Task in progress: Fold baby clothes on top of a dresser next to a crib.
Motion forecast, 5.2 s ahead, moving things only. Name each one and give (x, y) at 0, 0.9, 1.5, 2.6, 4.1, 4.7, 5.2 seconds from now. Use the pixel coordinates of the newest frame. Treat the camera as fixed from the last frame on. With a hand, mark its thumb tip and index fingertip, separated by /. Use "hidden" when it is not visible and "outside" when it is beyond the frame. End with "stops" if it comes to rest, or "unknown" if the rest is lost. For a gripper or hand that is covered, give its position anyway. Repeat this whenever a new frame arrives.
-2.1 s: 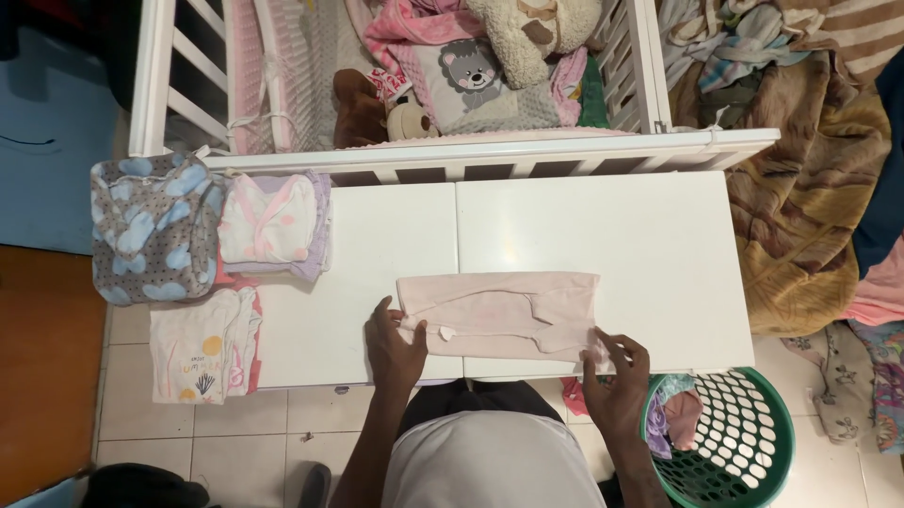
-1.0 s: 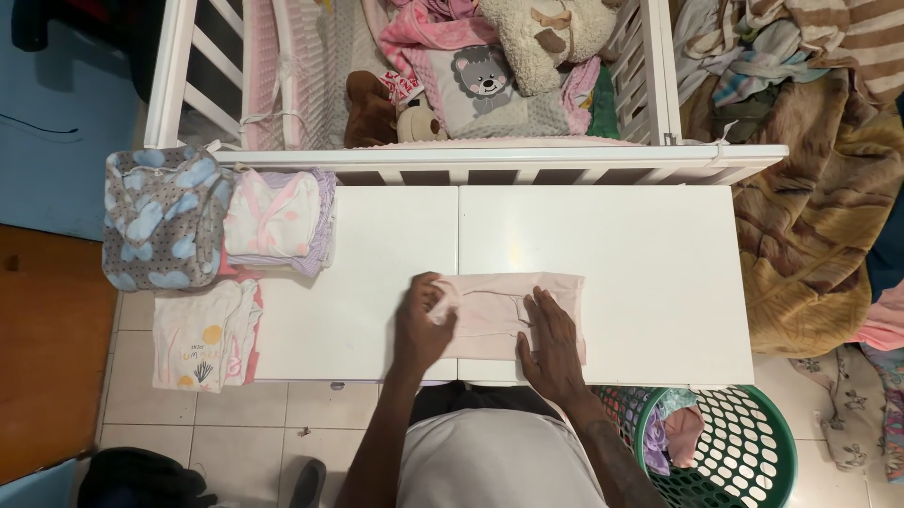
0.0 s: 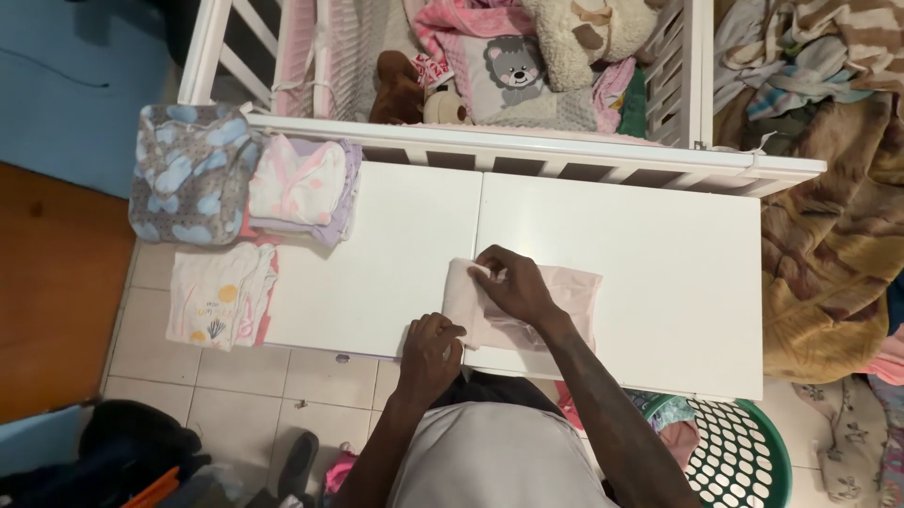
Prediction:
pale pink baby garment: (520, 310) (532, 318) (561, 295) (566, 304) (251, 291) (223, 221) (260, 224)
left hand: (455, 343)/(462, 334) (490, 309)/(479, 291) (586, 348)/(573, 320) (539, 299)/(511, 274) (219, 267)/(225, 255) (202, 207)/(202, 199) (19, 304)/(37, 302)
right hand: (472, 276)/(481, 267) (587, 320)/(579, 300) (605, 307)/(619, 288) (594, 318)/(572, 325) (344, 268)/(344, 256) (301, 196)/(317, 191) (333, 212)/(351, 194)

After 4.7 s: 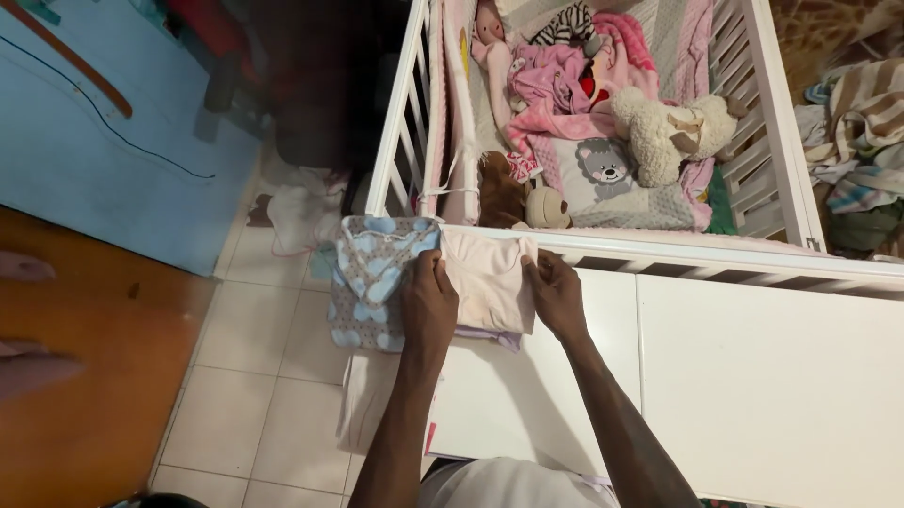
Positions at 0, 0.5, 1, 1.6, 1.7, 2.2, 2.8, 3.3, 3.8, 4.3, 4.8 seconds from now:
pale pink baby garment: (487, 282) (499, 286) (501, 274) (504, 272) (510, 258) stops
left hand: (442, 263)/(439, 255) (485, 376)/(491, 373) unknown
right hand: (525, 259)/(525, 253) (546, 275)/(557, 259) (547, 268)/(556, 251) (541, 271)/(551, 247) (545, 269)/(555, 242) (516, 278)/(528, 243) (505, 275)/(515, 243) (532, 244)/(536, 240) (586, 338)/(594, 332) (664, 401)/(667, 394) (725, 470)/(729, 464)

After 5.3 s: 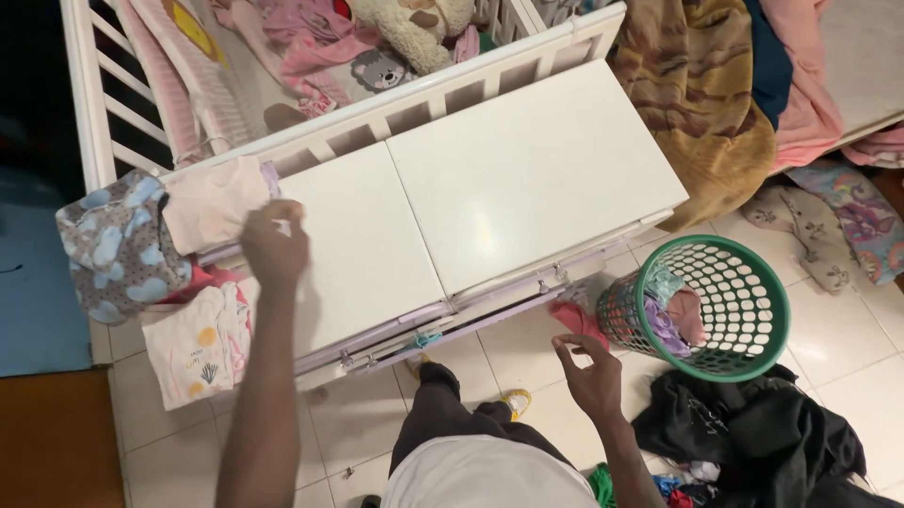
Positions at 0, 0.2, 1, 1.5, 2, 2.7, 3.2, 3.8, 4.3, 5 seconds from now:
mint green checkered baby dress: (664, 284) (664, 284) (664, 284) (664, 284) (664, 284) (664, 284) (664, 284) (664, 284) (664, 284) (642, 307)
left hand: (295, 213)/(296, 210) (236, 192)/(236, 196) (407, 396)/(396, 406) unknown
right hand: (555, 343)/(560, 336) (560, 350)/(564, 343) (508, 306)/(513, 300) (407, 283)/(410, 275) (400, 312)/(401, 304) (534, 362)/(534, 349) (596, 447)/(598, 439) (652, 412)/(657, 408) (646, 374)/(655, 368) (613, 334)/(617, 326)

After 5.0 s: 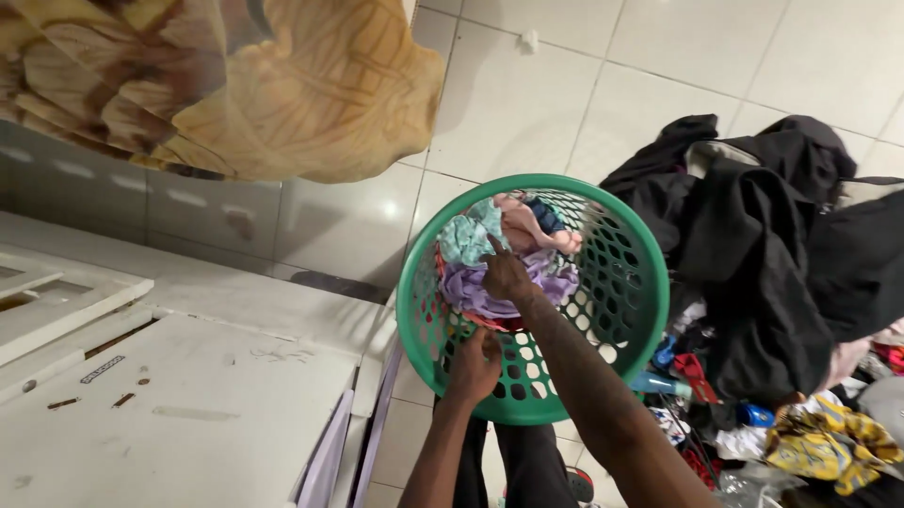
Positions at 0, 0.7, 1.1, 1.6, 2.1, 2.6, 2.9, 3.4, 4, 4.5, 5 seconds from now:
mint green checkered baby dress: (473, 233) (481, 323) outside hidden hidden hidden hidden outside outside outside hidden
left hand: (498, 349)/(494, 341) (481, 385)/(475, 342) outside unknown
right hand: (487, 271)/(482, 258) (501, 392)/(488, 387) outside outside unknown

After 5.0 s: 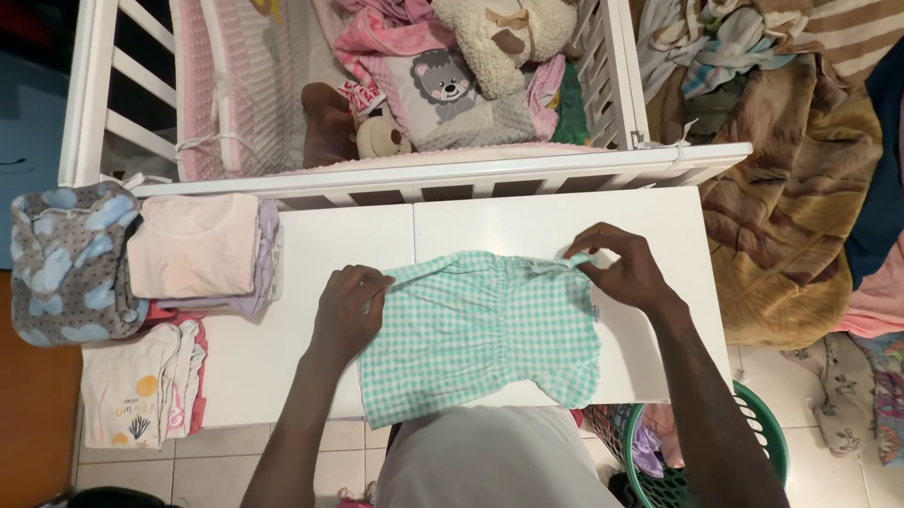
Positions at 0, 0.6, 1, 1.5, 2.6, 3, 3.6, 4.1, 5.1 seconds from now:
mint green checkered baby dress: (483, 332) (478, 339) (478, 344) (487, 347) (474, 321) (475, 320) (478, 317) (479, 323) (472, 316)
left hand: (382, 293)/(391, 284) (379, 345)/(382, 325) (370, 335)/(377, 316) (362, 307)/(369, 300) (354, 375)/(357, 354) (361, 324)/(351, 315) (380, 323)/(347, 308) (421, 337)/(411, 322) (401, 300)/(383, 283)
right hand: (576, 268)/(569, 254) (606, 343)/(580, 317) (594, 311)/(589, 292) (584, 306)/(579, 290) (594, 366)/(590, 348) (589, 349)/(594, 337) (554, 357)/(551, 340) (543, 358)/(534, 338) (488, 310)/(484, 294)

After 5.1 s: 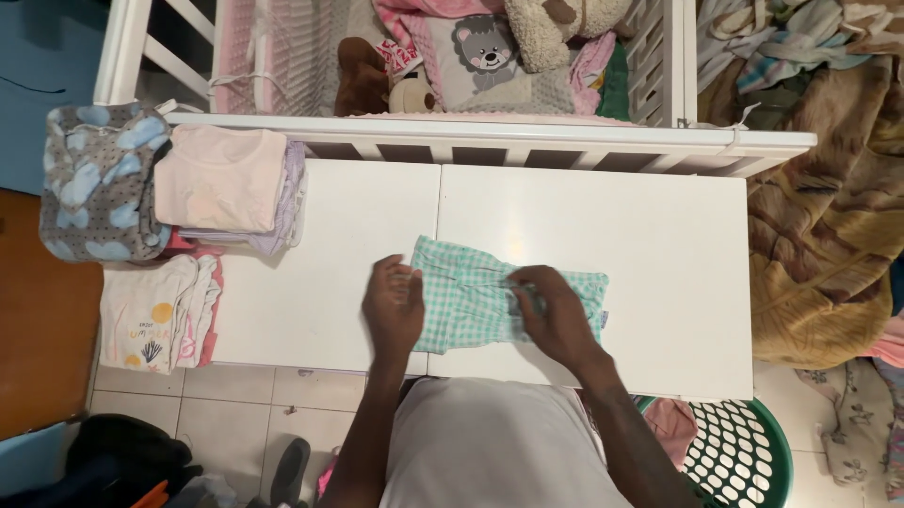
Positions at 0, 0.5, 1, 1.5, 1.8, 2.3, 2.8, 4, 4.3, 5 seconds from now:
mint green checkered baby dress: (501, 301) (492, 301) (485, 299) (461, 296) (462, 300) (502, 306) (509, 307) (505, 306) (505, 311) (502, 319)
left hand: (428, 277)/(411, 258) (430, 295)/(410, 272) (446, 278)/(402, 256) (336, 266)/(326, 249) (383, 276)/(378, 264) (394, 322)/(388, 314) (413, 327)/(399, 293) (412, 286)/(417, 275) (403, 303)/(411, 289) (414, 301)/(392, 295)
right hand: (519, 296)/(516, 279) (559, 339)/(556, 314) (538, 308)/(534, 290) (494, 291)/(487, 276) (497, 289)/(492, 270) (545, 296)/(542, 280) (535, 330)/(540, 304) (531, 294)/(522, 281) (537, 312)/(522, 294) (502, 334)/(492, 304)

